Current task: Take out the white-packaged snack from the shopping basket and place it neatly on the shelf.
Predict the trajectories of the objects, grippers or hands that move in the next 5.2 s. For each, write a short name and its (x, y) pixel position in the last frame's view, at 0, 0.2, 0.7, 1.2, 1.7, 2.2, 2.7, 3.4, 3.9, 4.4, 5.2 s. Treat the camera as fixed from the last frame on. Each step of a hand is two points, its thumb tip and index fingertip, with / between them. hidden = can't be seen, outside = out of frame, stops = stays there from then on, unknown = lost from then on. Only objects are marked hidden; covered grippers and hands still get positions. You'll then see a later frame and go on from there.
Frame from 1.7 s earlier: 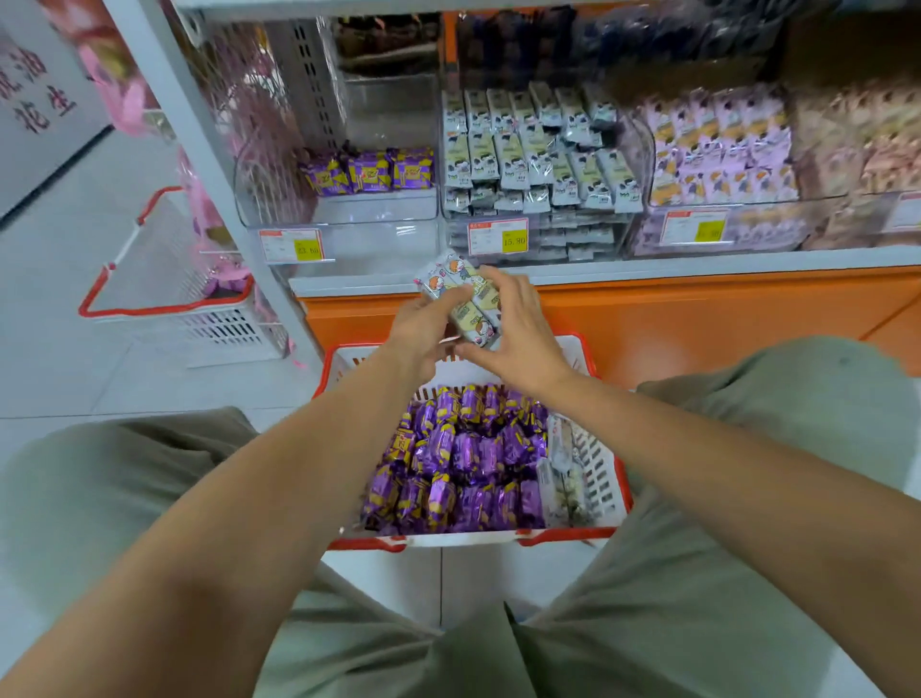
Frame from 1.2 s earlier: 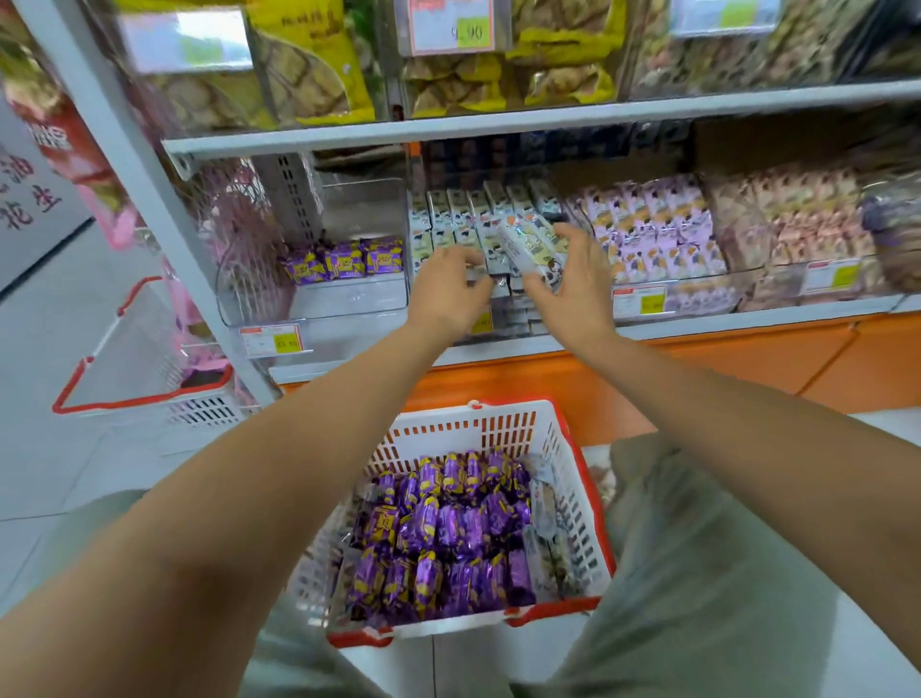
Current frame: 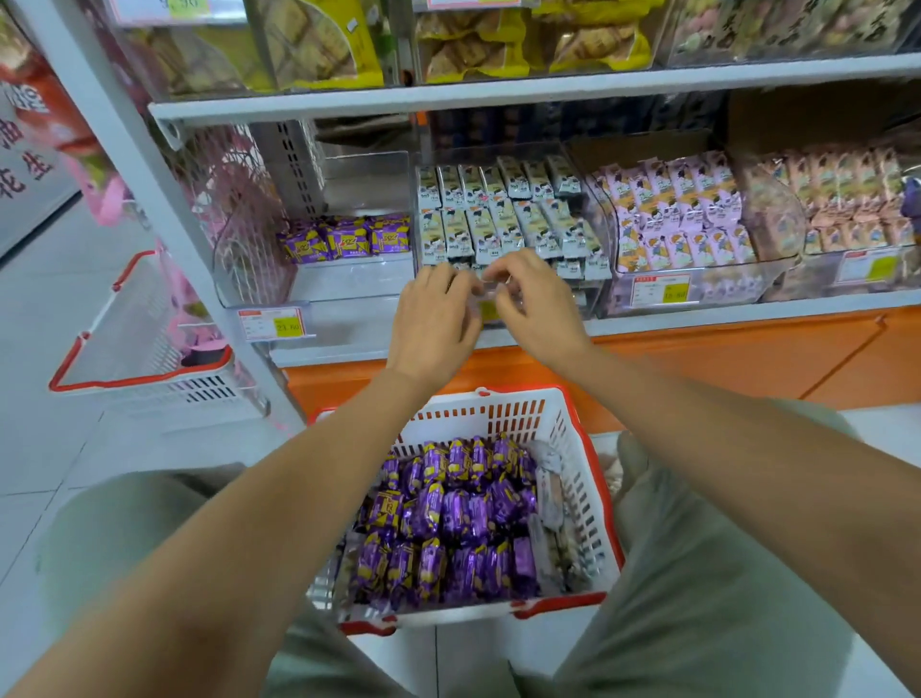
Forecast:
white snack packet: (550, 496) (550, 496) (550, 496) (550, 491) (524, 475) (511, 461) (468, 473) (467, 491) (480, 474) (472, 447) (545, 301)
white snack packet: (544, 554) (544, 554) (544, 554) (544, 554) (544, 554) (544, 554) (544, 554) (520, 530) (505, 468) (488, 425) (581, 318)
left hand: (469, 308)/(472, 295) (458, 394)/(464, 384) (505, 497)/(496, 507) (555, 503)/(541, 517) (507, 468)/(511, 482) (509, 437)/(526, 457) (473, 471)/(465, 477) (469, 493)/(473, 500) (499, 474)/(491, 482) (494, 431)/(473, 446) (562, 305)/(564, 336)
right hand: (501, 282)/(487, 277) (493, 387)/(488, 377) (558, 449)/(569, 401) (558, 460)/(570, 411) (561, 453)/(567, 408) (516, 422)/(513, 416) (522, 520)/(528, 506) (504, 514)/(514, 485) (493, 434)/(506, 427) (487, 447)/(495, 401) (556, 337)/(575, 285)

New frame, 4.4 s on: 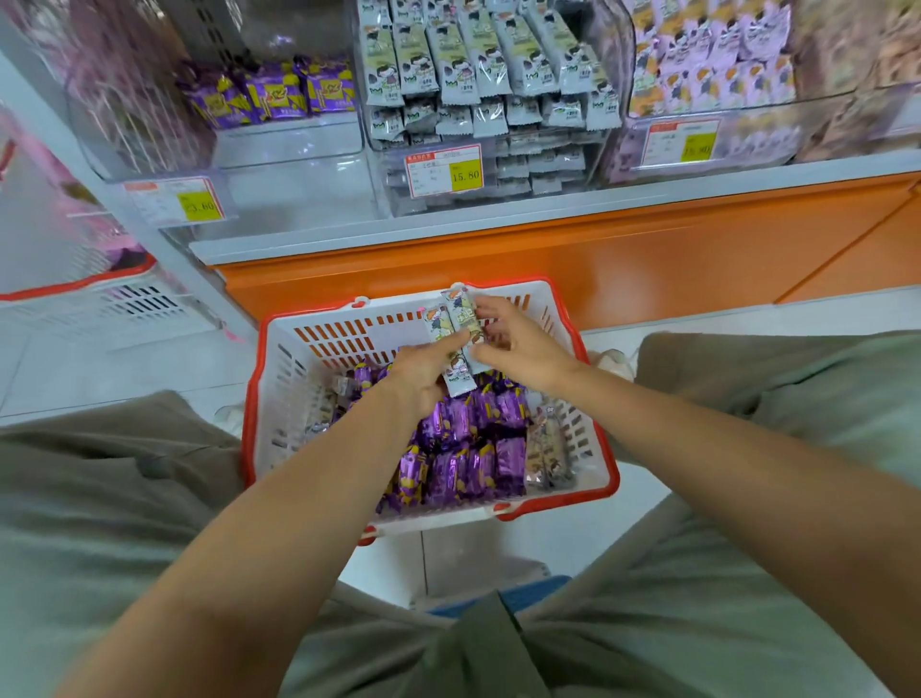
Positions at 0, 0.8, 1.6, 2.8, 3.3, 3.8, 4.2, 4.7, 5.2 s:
white snack packet: (449, 350) (535, 151) (557, 47) (562, 55) (488, 60) stops
white snack packet: (466, 324) (582, 168) (604, 28) (623, 15) outside outside outside stops
left hand: (474, 330)/(451, 348) (561, 154)/(562, 198) (535, 73)/(542, 20) (547, 80)/(555, 32) (415, 33)/outside (355, 33)/(349, 26) (338, 44)/(335, 18) (381, 157)/(388, 153) (498, 358)/(500, 363)
right hand: (466, 348)/(474, 296) (550, 203)/(577, 129) (591, 40)/outside (618, 26)/outside outside outside outside (467, 130)/(448, 141) (551, 330)/(559, 291)

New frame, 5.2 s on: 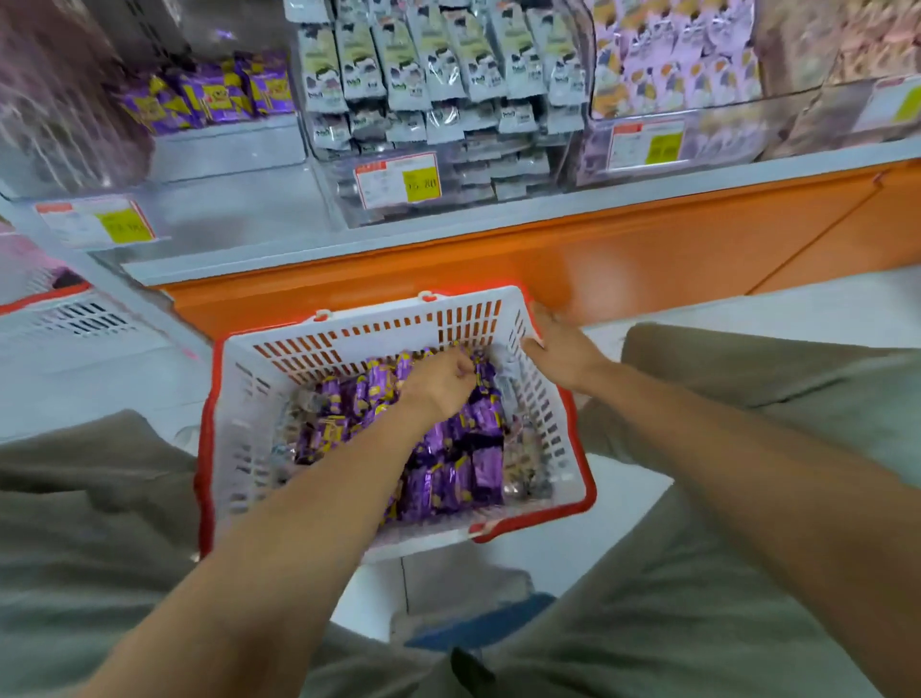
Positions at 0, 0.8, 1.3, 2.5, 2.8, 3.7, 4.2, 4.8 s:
white snack packet: (504, 371) (506, 373) (484, 354) (414, 379) (414, 364) (426, 243) (455, 68) (350, 31)
white snack packet: (520, 463) (520, 463) (520, 463) (501, 429) (447, 355) (446, 236) (480, 46) (395, 28)
left hand: (469, 371)/(472, 375) (511, 351)/(523, 358) (460, 335)/(469, 343) (414, 400)/(417, 398) (417, 382)/(419, 378) (461, 265)/(423, 263) (371, 111)/(388, 75) (317, 62)/outside
right hand: (523, 338)/(530, 296) (535, 343)/(534, 303) (487, 368)/(477, 329) (485, 411)/(474, 394) (444, 334)/(441, 311) (408, 207)/(458, 202) outside outside

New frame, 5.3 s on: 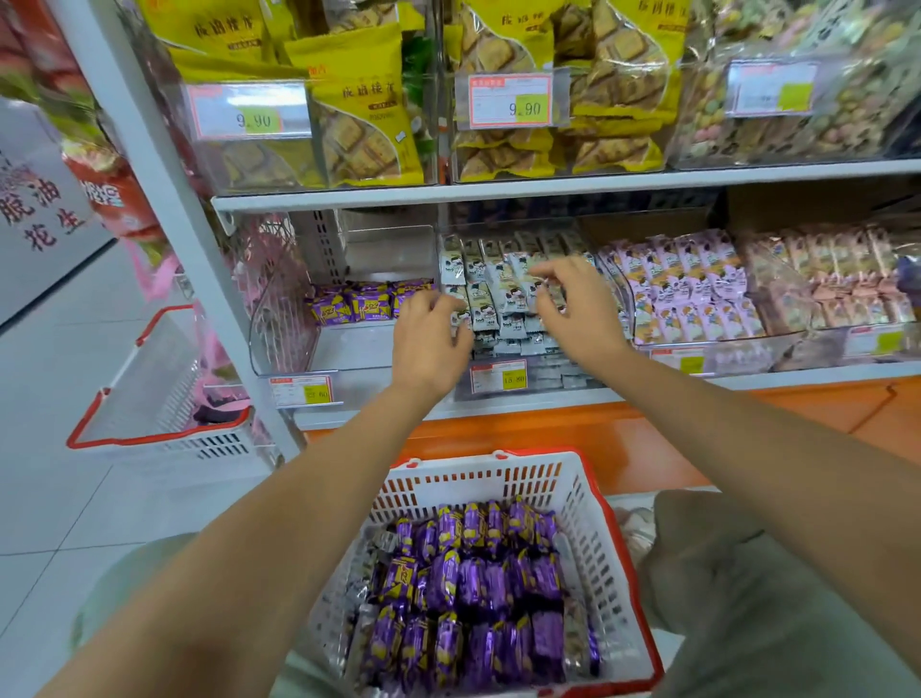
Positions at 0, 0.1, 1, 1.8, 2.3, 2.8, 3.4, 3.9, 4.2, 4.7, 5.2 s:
white snack packet: (570, 568) (570, 568) (570, 568) (570, 568) (557, 522) (523, 517) (479, 558) (479, 564) (495, 553) (502, 526) (495, 456)
white snack packet: (576, 636) (576, 636) (576, 636) (576, 636) (576, 636) (576, 636) (576, 636) (576, 628) (529, 560) (526, 524) (520, 465)
left hand: (461, 322)/(458, 301) (465, 331)/(468, 318) (544, 534)/(542, 536) (570, 544)/(562, 553) (559, 521)/(557, 512) (505, 503)/(506, 489) (478, 544)/(474, 532) (483, 557)/(481, 555) (501, 550)/(494, 551) (523, 506)/(500, 499) (524, 442)/(507, 450)
right hand: (540, 287)/(531, 273) (558, 312)/(540, 309) (584, 506)/(586, 465) (586, 509)/(589, 466) (583, 510)/(588, 468) (528, 531)/(526, 505) (574, 594)/(550, 544) (561, 606)/(539, 544) (517, 540)/(525, 518) (507, 485)/(519, 469) (495, 513)/(516, 423)

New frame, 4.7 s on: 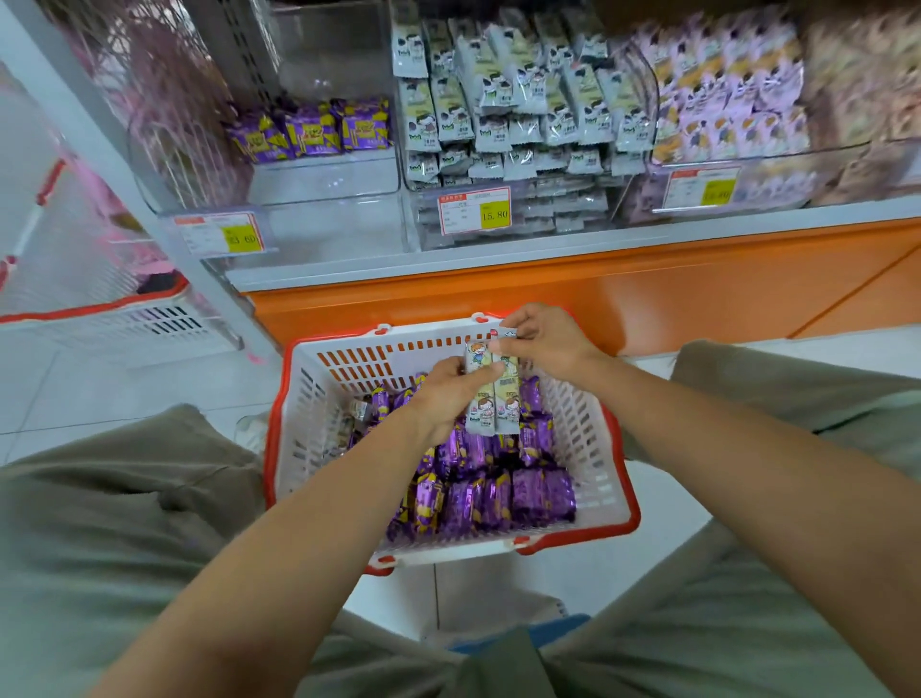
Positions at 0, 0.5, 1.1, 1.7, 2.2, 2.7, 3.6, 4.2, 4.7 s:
white snack packet: (481, 389) (471, 310) (586, 101) (547, 60) (556, 66) stops
white snack packet: (507, 386) (502, 319) (628, 94) (582, 53) (593, 61) stops
white snack packet: (358, 414) (358, 414) (358, 414) (358, 414) (358, 414) (358, 414) (358, 414) (357, 399) (411, 385)
left hand: (504, 366)/(479, 362) (506, 291)/(486, 304) (549, 97)/(553, 127) (524, 94)/(509, 32) (470, 116)/(480, 86) (439, 382)/(428, 361) (377, 430)/(374, 412) (362, 418)/(354, 406) (391, 396)/(386, 398)
right hand: (486, 346)/(500, 329) (470, 371)/(497, 268) (593, 136)/(655, 46) (549, 70)/(601, 23) (576, 68)/(555, 76) (507, 351)/(502, 330) (446, 405)/(439, 377) (446, 391)/(443, 379) (417, 369)/(417, 372)

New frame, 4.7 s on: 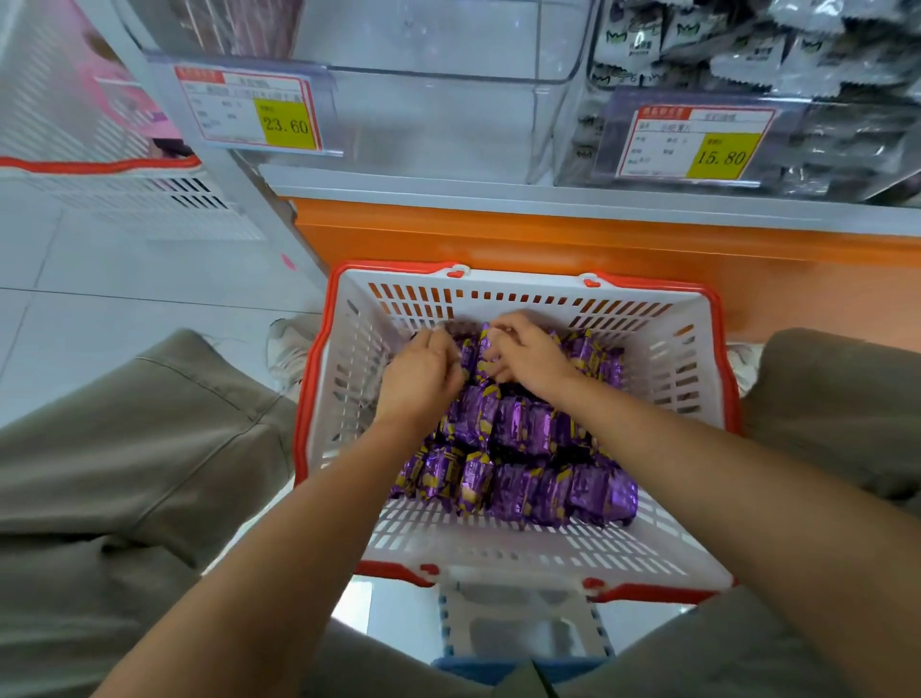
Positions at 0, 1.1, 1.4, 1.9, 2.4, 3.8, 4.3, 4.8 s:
white snack packet: (476, 343) (511, 362) (514, 364) (513, 359) (517, 357) (864, 131) (869, 121) outside
white snack packet: hidden hidden hidden (424, 331) (484, 368) (755, 149) (683, 250) outside
left hand: (452, 358)/(445, 358) (387, 389)/(397, 344) (386, 392)/(392, 354) (426, 346)/(426, 310) (486, 337)/(468, 320) (727, 266)/(756, 81) (649, 275)/(658, 231) outside
right hand: (491, 330)/(487, 330) (514, 347)/(513, 334) (516, 352)/(516, 337) (521, 350)/(515, 321) (529, 347)/(518, 317) (859, 233)/outside (873, 219)/outside outside

